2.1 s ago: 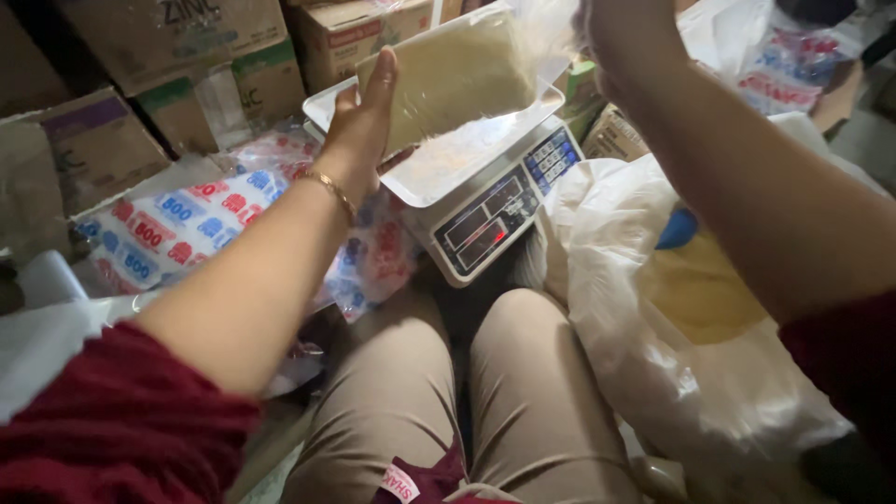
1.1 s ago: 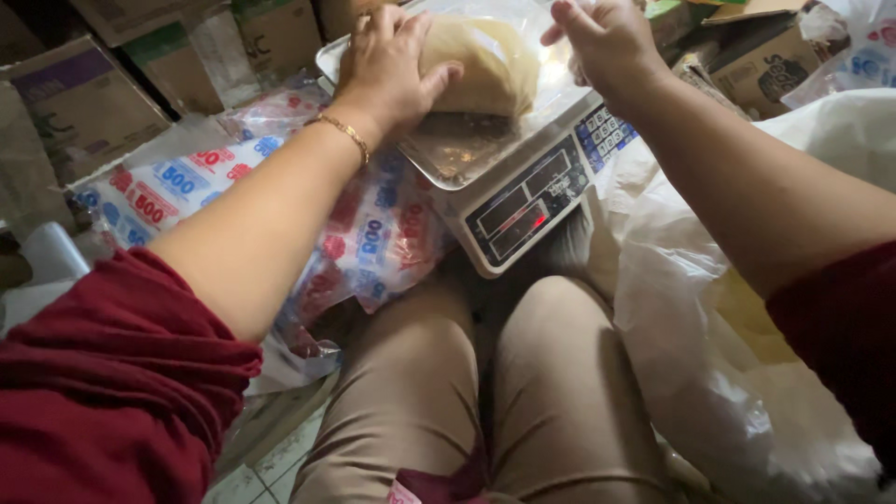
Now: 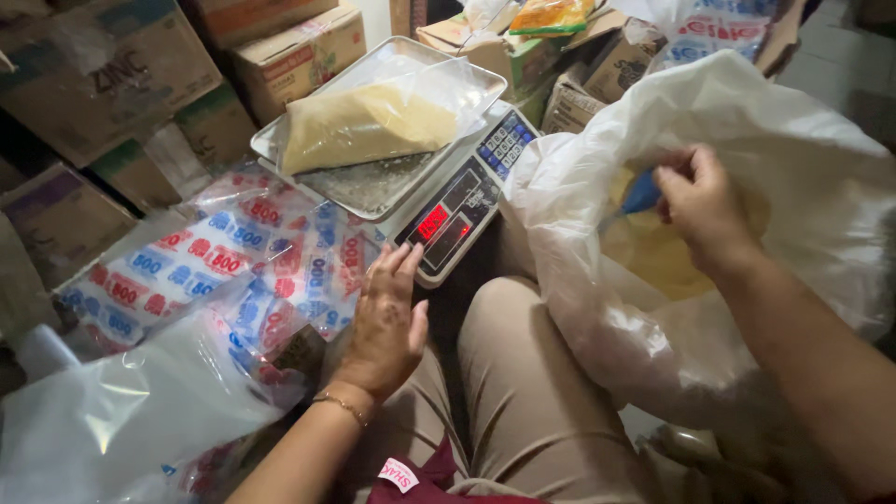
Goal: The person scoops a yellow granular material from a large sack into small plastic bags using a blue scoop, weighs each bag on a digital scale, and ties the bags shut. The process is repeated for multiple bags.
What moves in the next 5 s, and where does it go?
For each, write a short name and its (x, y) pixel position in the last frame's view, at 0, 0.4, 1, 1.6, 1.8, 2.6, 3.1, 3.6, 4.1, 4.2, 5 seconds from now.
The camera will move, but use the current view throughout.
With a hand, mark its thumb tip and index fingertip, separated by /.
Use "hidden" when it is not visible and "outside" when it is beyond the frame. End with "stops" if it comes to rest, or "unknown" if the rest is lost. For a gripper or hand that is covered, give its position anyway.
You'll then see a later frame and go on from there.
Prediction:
blue plastic scoop: (640, 195) (641, 195) (650, 188) (652, 190) (654, 194) (659, 192) (667, 190) (651, 203) (620, 218) (624, 218) (674, 208)
left hand: (423, 306)/(415, 246) (424, 325)/(423, 270) (428, 328)/(429, 274) (432, 327)/(435, 274) (434, 326)/(438, 273) (432, 325)/(437, 275) (432, 327)/(436, 278) (433, 327)/(436, 278) (432, 329)/(437, 278) (432, 328)/(436, 278) (430, 320)/(432, 269)
right hand: (657, 173)/(657, 166) (651, 214)/(648, 207) (609, 232)/(622, 235) (618, 229)/(614, 224) (593, 237)/(590, 236) (602, 225)/(604, 227) (659, 226)/(665, 230) (650, 231)/(664, 237) (635, 231)/(641, 238) (642, 226)/(642, 238) (713, 234)/(691, 240)

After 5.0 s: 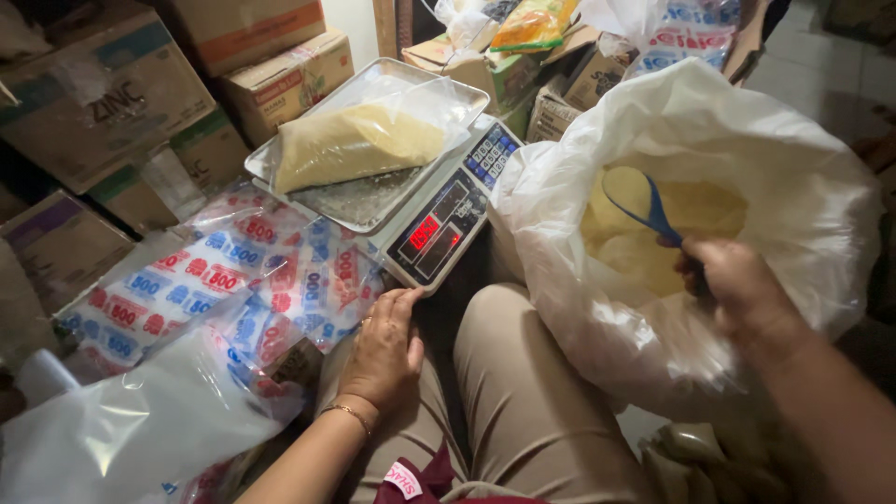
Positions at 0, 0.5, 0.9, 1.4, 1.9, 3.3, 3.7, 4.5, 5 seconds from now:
blue plastic scoop: (652, 217) (664, 159) (562, 41) (518, 78) (498, 127) (499, 121) (496, 126) (595, 115) (648, 220)
right hand: (691, 241)/(671, 247) (721, 181)/(693, 191) (612, 52)/(592, 76) (547, 88)/(536, 101) (533, 132)/(531, 149) (533, 134)/(521, 146) (531, 138)/(526, 149) (663, 146)/(638, 153) (698, 225)/(696, 244)

